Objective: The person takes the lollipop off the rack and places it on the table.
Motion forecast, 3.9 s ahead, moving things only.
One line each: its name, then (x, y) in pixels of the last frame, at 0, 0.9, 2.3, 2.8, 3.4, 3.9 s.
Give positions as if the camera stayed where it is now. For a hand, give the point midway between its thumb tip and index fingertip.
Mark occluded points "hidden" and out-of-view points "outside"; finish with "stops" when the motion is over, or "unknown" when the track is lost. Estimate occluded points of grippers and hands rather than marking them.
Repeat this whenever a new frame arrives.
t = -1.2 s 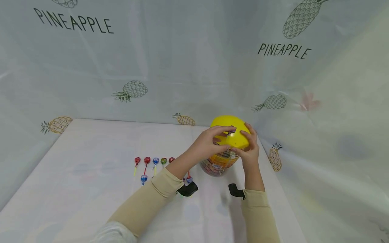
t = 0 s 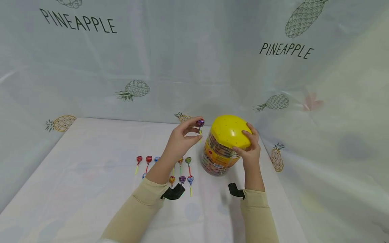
purple lollipop with yellow stick: (200, 125) (159, 151) (133, 175) stops
left hand: (203, 127) (161, 153) (133, 180) stops

